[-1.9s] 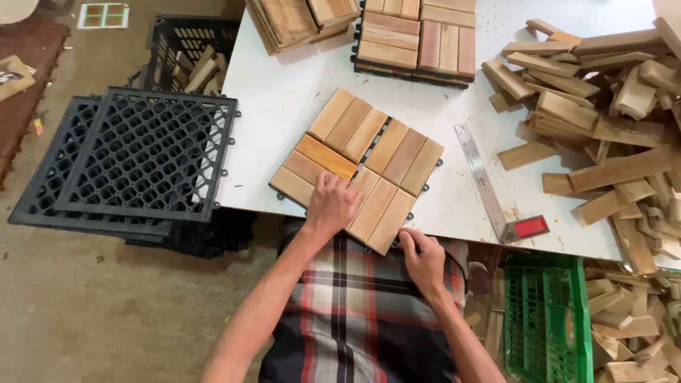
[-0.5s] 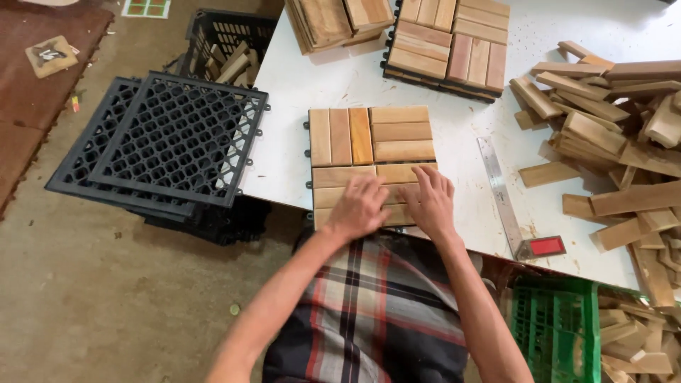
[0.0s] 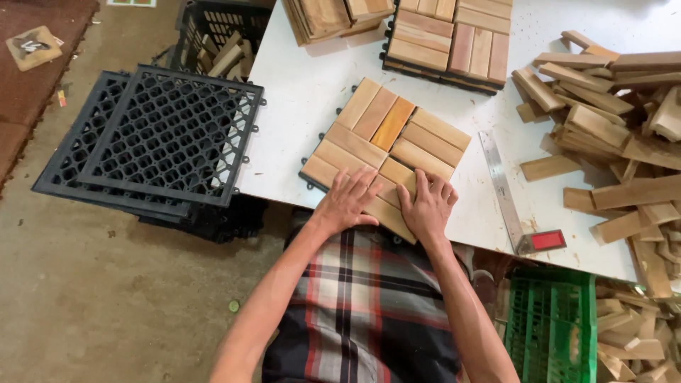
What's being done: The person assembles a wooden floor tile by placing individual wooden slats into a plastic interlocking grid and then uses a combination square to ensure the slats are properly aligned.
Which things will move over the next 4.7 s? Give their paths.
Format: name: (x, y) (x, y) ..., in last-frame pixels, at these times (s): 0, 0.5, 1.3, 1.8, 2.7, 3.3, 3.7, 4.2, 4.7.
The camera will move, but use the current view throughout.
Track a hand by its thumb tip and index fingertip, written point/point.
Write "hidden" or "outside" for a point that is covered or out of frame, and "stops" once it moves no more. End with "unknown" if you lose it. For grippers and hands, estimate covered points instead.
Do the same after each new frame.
golden tan wooden slat: (409, 179) (411, 177) (401, 193) (468, 216) (427, 203) (428, 202) (418, 220) (444, 202) (444, 192)
pinkish brown wooden slat: (398, 197) (398, 196) (430, 208) (452, 217) (378, 203) (379, 201) (379, 202) (384, 213) (376, 207)
pale olive wooden slat: (392, 218) (388, 216) (382, 211) (408, 199) (358, 186) (356, 185) (357, 185) (364, 196) (354, 192)
left hand: (379, 227)/(382, 184) (400, 238)/(381, 189) (392, 235)/(381, 195) (420, 216)/(400, 188) (389, 188)/(368, 176) (381, 181)/(360, 172) (382, 181)/(360, 172) (393, 197)/(373, 187) (380, 193)/(357, 181)
right hand: (398, 188)/(416, 172) (397, 185)/(422, 170) (390, 211)/(409, 186) (451, 212)/(460, 211) (418, 212)/(436, 196) (443, 177)/(442, 170) (397, 203)/(408, 187) (422, 201)/(438, 176) (429, 192)/(449, 182)

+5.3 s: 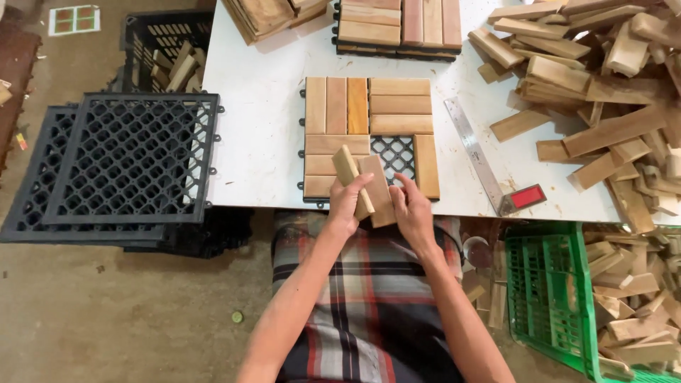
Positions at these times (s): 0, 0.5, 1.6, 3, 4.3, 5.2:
pinkish brown wooden slat: (377, 190) (407, 163) (410, 173) stops
pale olive wooden slat: (352, 182) (372, 184) (390, 161) (390, 169) (392, 184) (392, 184)
left hand: (375, 174)/(359, 169) (380, 165)/(375, 166) (342, 164)/(330, 144) (352, 171)/(336, 145) (354, 178)/(340, 152) (355, 178)/(339, 147)
right hand: (394, 189)/(395, 173) (391, 180)/(408, 159) (381, 181)/(395, 161) (385, 150)/(405, 137) (391, 147)/(392, 150) (382, 158)/(376, 148)

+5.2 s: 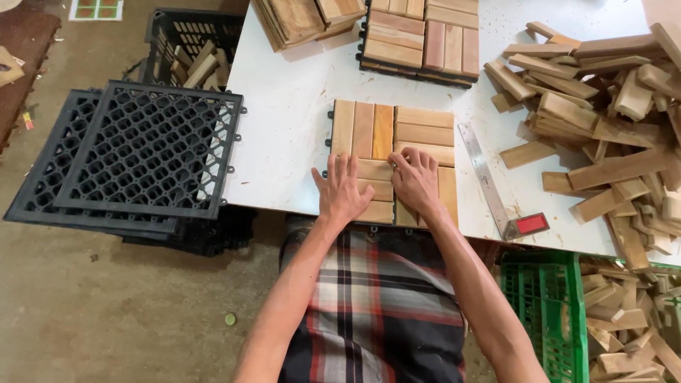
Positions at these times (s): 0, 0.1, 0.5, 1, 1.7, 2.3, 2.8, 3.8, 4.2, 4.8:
golden tan wooden slat: (448, 196) (448, 196) (448, 196) (448, 196) (449, 195) (437, 142) stops
pinkish brown wooden slat: (430, 188) (430, 188) (430, 188) (430, 188) (428, 195) (427, 157) stops
pale olive wooden slat: (405, 198) (405, 198) (405, 198) (405, 198) (408, 192) (416, 171) stops
left hand: (369, 188)/(356, 157) (369, 189)/(356, 158) (369, 188)/(356, 158) (358, 181)/(355, 160) (322, 176)/(339, 169) (366, 203)/(365, 197) (372, 194)/(371, 189) (369, 198)/(370, 192) (368, 199)/(369, 192) (316, 174)/(306, 159)
right hand: (396, 172)/(391, 162) (396, 175)/(390, 164) (393, 178)/(389, 164) (388, 174)/(386, 163) (390, 205)/(394, 187) (397, 206)/(408, 183) (399, 184)/(402, 179) (414, 183)/(414, 178) (410, 171)/(416, 157) (393, 259)/(437, 211)

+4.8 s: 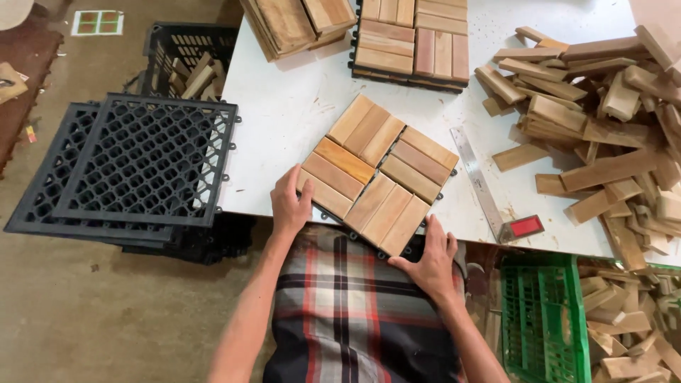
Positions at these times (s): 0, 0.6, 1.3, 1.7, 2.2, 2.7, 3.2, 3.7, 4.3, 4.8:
golden tan wooden slat: (429, 148) (405, 122) (407, 119) (409, 128) stops
pinkish brown wooden slat: (420, 163) (406, 139) (407, 137) (409, 145) stops
pale olive wooden slat: (411, 179) (408, 158) (409, 156) (409, 163) stops
metal square with red handle: (484, 197) (484, 197) (484, 197) (484, 197) (484, 197) (484, 197) (484, 197) (484, 197) (487, 200) (503, 214)
left hand: (311, 180)/(301, 166) (345, 228)/(324, 198) (375, 230)/(364, 188) (376, 235)/(365, 188) (377, 237)/(366, 190) (370, 242)/(370, 187) (360, 240)/(361, 190) (352, 217)/(337, 173) (335, 194)/(322, 168) (336, 179)/(327, 171)
right hand: (389, 263)/(432, 215) (409, 233)/(438, 211) (378, 221)/(378, 200) (403, 186)/(414, 169) (382, 188)/(397, 170) (392, 178)/(396, 172) (390, 182)/(400, 175) (363, 209)/(376, 196) (502, 227)/(546, 226) (543, 244)/(531, 247)

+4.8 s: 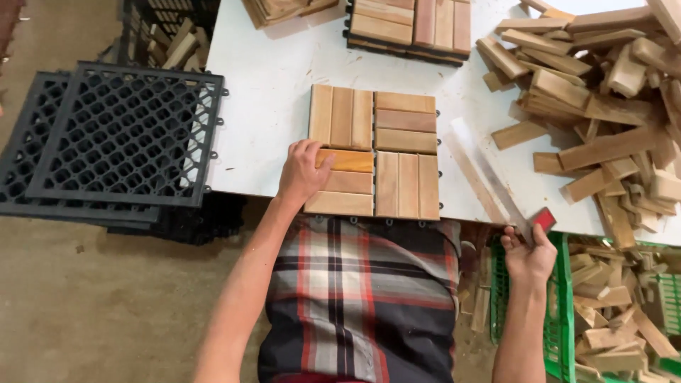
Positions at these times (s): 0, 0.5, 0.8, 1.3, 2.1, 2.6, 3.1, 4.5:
metal square with red handle: (500, 194) (398, 145) (398, 144) (396, 146) (396, 149) (395, 149) (398, 149) (407, 191)
left hand: (332, 157)/(322, 148) (325, 139)/(316, 141) (313, 140)/(315, 138) (315, 138)/(315, 136) (310, 146)/(313, 148) (311, 139)/(312, 141) (310, 140)/(311, 143) (355, 106)/(362, 97)
right hand: (539, 223)/(527, 226) (434, 153)/(434, 148) (439, 148)/(437, 141) (443, 152)/(441, 146) (444, 156)/(441, 151) (443, 158)/(441, 152) (442, 158)/(442, 153) (437, 231)/(436, 215)

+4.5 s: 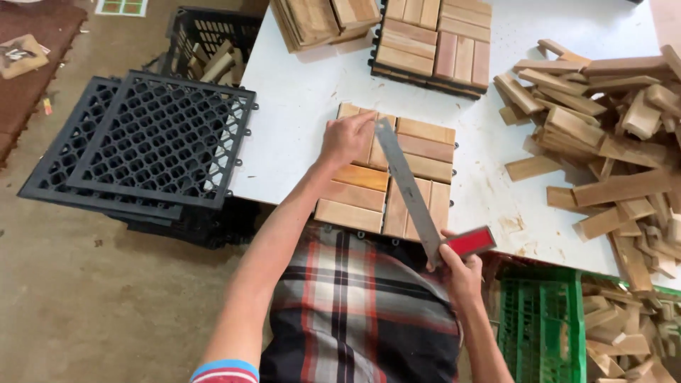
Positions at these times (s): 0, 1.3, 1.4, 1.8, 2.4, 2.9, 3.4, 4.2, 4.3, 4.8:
golden tan wooden slat: (426, 131) (344, 130) (340, 136) stops
pinkish brown wooden slat: (425, 149) (363, 136) stops
pale olive wooden slat: (424, 168) (384, 143) stops
metal square with red handle: (415, 207) (429, 132) (415, 160) (408, 172) (406, 175) (406, 175) (406, 175) (405, 175) (406, 176) (492, 177)
left hand: (372, 122)/(379, 114) (313, 197)/(300, 195) (317, 189)/(304, 189) (338, 164)/(333, 149) (331, 161)/(332, 161) (330, 159)/(329, 158) (330, 159)/(327, 160) (328, 159)/(328, 159) (328, 160)/(324, 160) (324, 161)/(320, 165)
right hand: (442, 248)/(443, 233) (452, 169)/(456, 157) (445, 182)/(450, 172) (444, 185)/(446, 180) (447, 186)/(448, 177) (450, 185)/(454, 178) (450, 184)/(454, 177) (450, 184)/(454, 177) (450, 185)/(453, 177) (517, 221)/(518, 216)

